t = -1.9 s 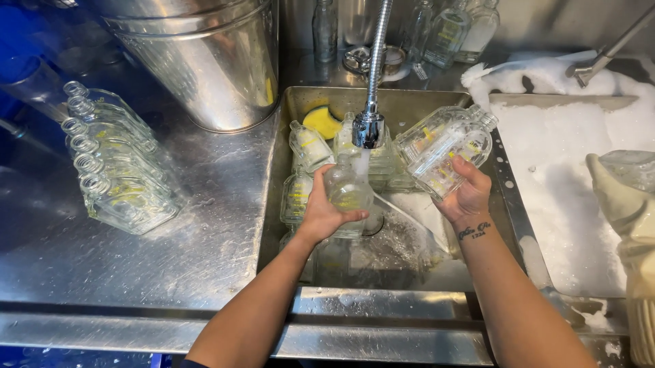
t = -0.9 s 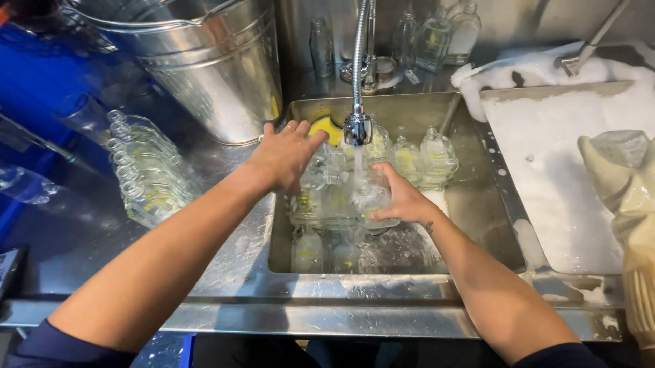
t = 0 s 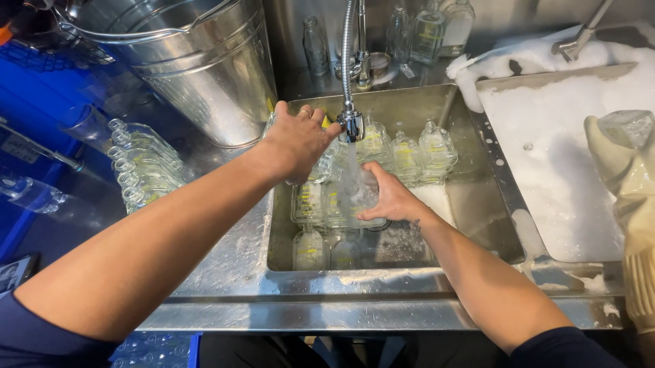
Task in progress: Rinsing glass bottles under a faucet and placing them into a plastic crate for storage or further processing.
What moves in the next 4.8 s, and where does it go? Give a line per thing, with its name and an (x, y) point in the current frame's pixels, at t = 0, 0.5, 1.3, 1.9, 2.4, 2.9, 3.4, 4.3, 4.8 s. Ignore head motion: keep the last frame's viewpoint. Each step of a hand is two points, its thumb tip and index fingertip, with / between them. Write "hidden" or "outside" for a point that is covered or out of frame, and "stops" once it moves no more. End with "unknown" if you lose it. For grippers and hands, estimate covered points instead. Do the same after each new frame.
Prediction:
pair of clear glass bottles with yellow print: (305, 155) (304, 158) (304, 159) (302, 158) (300, 157) (287, 145) (284, 138) (268, 147) (271, 149)
left hand: (289, 172)/(330, 134) (286, 180)/(329, 138) (286, 182)/(329, 137) (285, 181)/(326, 138) (287, 182)/(327, 138) (286, 181)/(329, 135) (298, 182)/(328, 147) (292, 195)/(303, 164) (292, 193)/(304, 165)

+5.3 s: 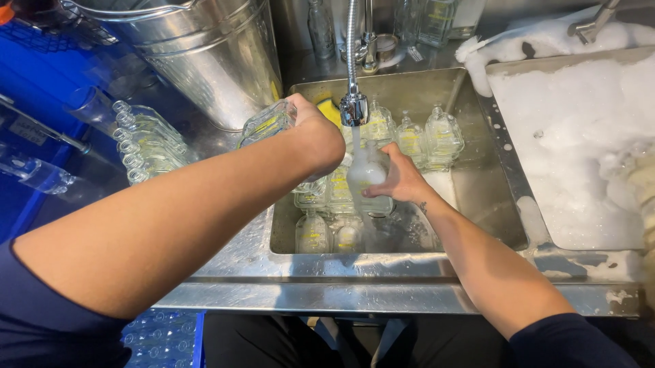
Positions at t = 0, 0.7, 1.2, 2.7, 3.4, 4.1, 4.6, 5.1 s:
pair of clear glass bottles with yellow print: (276, 131) (275, 132) (270, 148) (354, 176) stops
pair of clear glass bottles with yellow print: (368, 179) (370, 180) (363, 182) (441, 142) (435, 142) (437, 141) (427, 149) (437, 145)
left hand: (299, 173)/(309, 148) (287, 177)/(315, 145) (287, 175)/(285, 108) (370, 191)/(347, 148) (371, 192)/(346, 149) (370, 193)/(346, 150) (367, 192)/(343, 149) (370, 191)/(350, 146)
right hand: (362, 194)/(380, 158) (362, 196)/(377, 159) (356, 204)/(368, 159) (471, 138)/(448, 138) (463, 141)/(436, 141) (461, 130)/(432, 133) (449, 145)/(429, 150) (455, 135)/(430, 140)

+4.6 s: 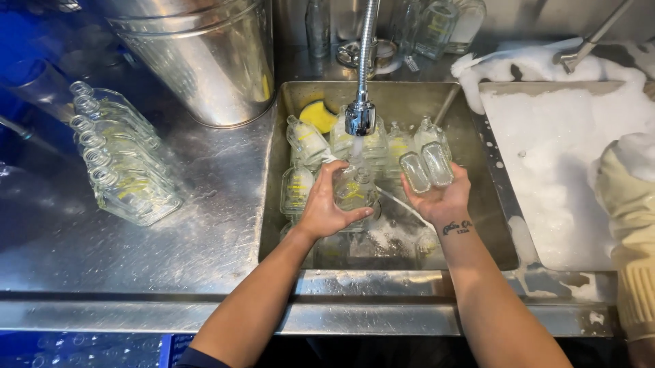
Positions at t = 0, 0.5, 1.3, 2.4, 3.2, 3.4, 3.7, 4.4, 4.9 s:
pair of clear glass bottles with yellow print: (426, 168) (437, 165) stops
left hand: (370, 213)/(347, 166) (373, 212)/(354, 163) (370, 213)/(351, 166) (369, 211)/(347, 168) (367, 206)/(342, 166) (368, 207)/(342, 167) (367, 207)/(342, 167) (367, 209)/(343, 168) (375, 192)/(357, 156)
right hand: (449, 167)/(427, 169) (456, 158)/(429, 159) (459, 158)/(430, 159) (467, 159)/(443, 160) (471, 158)/(441, 164) (471, 158)/(441, 164) (470, 156)/(439, 162) (470, 155)/(438, 162) (469, 150)/(445, 154)

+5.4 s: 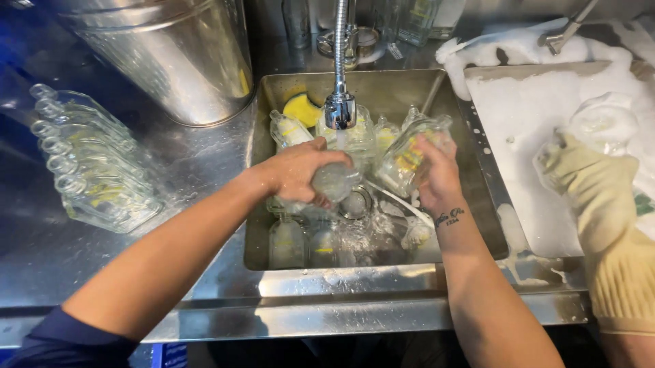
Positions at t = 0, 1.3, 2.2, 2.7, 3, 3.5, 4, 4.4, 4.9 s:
pair of clear glass bottles with yellow print: (327, 186) (241, 156) (255, 72) (288, 67) (282, 62) (258, 73) (251, 85) (276, 188) (274, 201)
pair of clear glass bottles with yellow print: (411, 153) (345, 187) (352, 186) (352, 185) (353, 185) (350, 192) (348, 194) (350, 198) (349, 202)
left hand: (330, 208)/(351, 168) (279, 183)/(286, 188) (277, 125)/(294, 102) (286, 84)/(335, 77) (261, 91)/(328, 80) (254, 108)/(303, 105) (255, 118)/(297, 113) (288, 188)/(297, 184) (302, 204)/(294, 186)
right hand: (420, 136)/(436, 132) (339, 207)/(348, 153) (345, 199)/(353, 151) (344, 199)/(351, 150) (347, 200)/(352, 151) (349, 205)/(351, 155) (347, 206)/(366, 155) (342, 211)/(344, 166) (337, 215)/(342, 172)

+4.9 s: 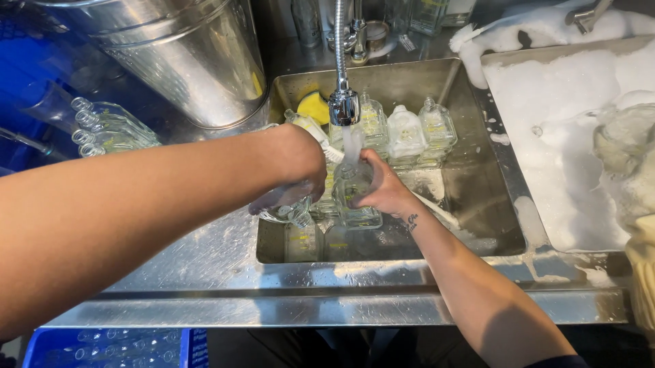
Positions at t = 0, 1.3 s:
pair of clear glass bottles with yellow print: (281, 194) (269, 151)
pair of clear glass bottles with yellow print: (357, 194) (358, 177)
left hand: (308, 196)/(301, 179) (302, 223)/(316, 197)
right hand: (346, 207)/(350, 164) (346, 183)/(368, 142)

